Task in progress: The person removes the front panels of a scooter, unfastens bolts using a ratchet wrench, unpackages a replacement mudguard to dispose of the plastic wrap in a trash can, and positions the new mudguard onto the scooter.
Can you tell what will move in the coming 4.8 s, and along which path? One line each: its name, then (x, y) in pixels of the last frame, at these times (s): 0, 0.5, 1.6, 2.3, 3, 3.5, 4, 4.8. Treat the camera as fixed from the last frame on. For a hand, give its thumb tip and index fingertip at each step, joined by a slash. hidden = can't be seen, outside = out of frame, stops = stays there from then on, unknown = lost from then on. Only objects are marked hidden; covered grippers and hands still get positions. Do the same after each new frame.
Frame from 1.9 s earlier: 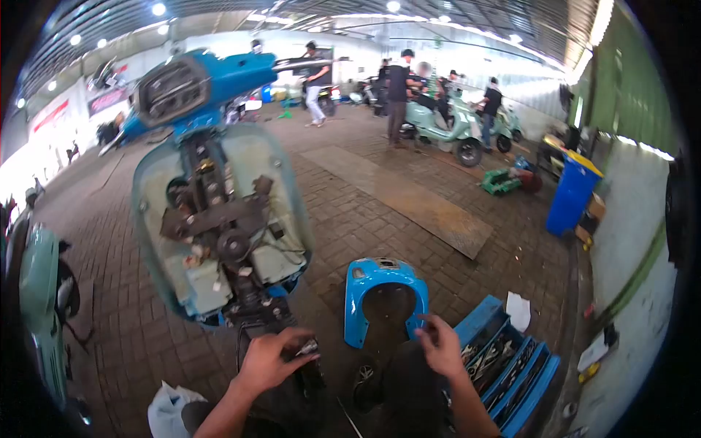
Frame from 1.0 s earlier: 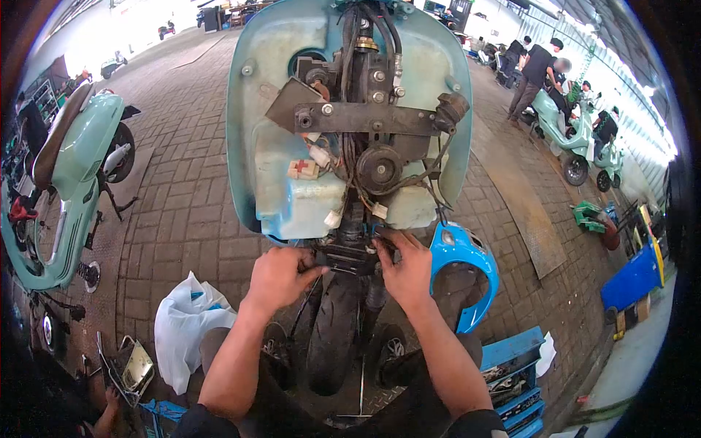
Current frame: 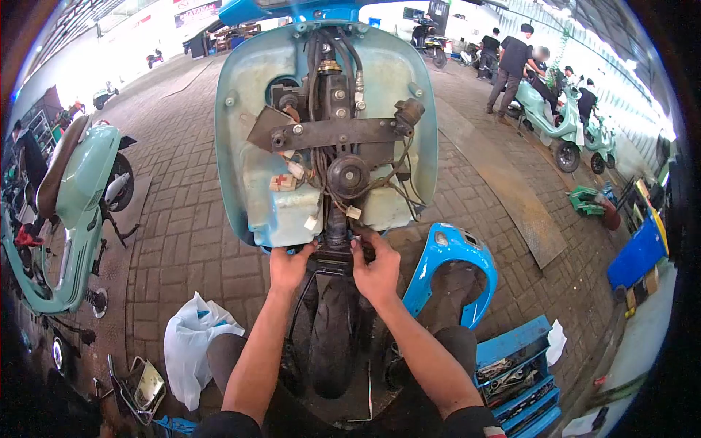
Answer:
left hand: (311, 244)/(302, 233) (307, 240)/(289, 224) (305, 242)/(291, 224) stops

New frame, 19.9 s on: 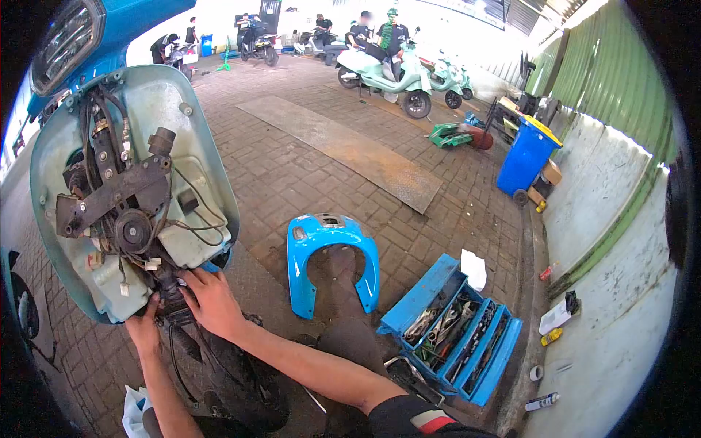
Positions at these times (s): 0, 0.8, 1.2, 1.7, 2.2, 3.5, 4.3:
small metal bolt: hidden hidden hidden hidden hidden (150, 358) (173, 356)
left hand: (155, 297)/(140, 289) (155, 296)/(138, 284) (158, 297)/(143, 287) (158, 295)/(144, 289) (160, 299)/(148, 296) (141, 344)/(146, 351) (155, 346)/(168, 343)
right hand: (187, 289)/(183, 271) (187, 290)/(183, 272) (188, 291)/(184, 271) (187, 290)/(184, 273) (187, 294)/(184, 273) (187, 306)/(181, 274) (189, 357)/(188, 336)

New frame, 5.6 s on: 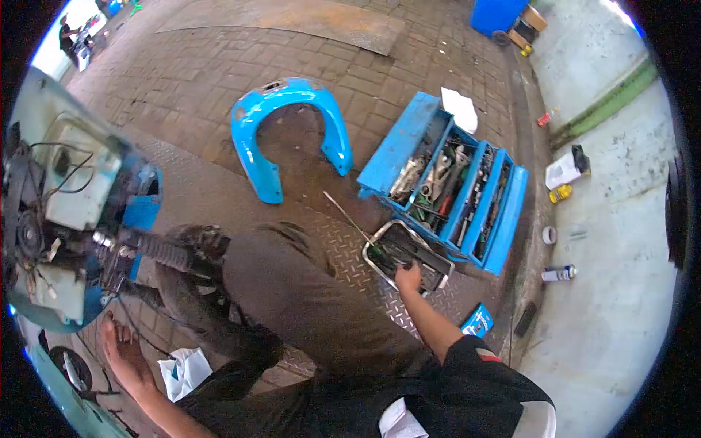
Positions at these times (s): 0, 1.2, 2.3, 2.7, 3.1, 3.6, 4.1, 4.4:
left hand: (107, 329)/(108, 315) (96, 260)/(87, 244) (102, 263)/(86, 240) (102, 264)/(86, 241) (105, 264)/(88, 242) (102, 263)/(87, 238) (109, 263)/(87, 242) (105, 265)/(83, 243)
right hand: (397, 264)/(404, 261) (93, 239)/(106, 231) (100, 242)/(107, 230) (96, 246)/(103, 232) (97, 249)/(105, 236) (97, 252)/(104, 230) (101, 237)/(106, 228) (100, 243)/(105, 232)

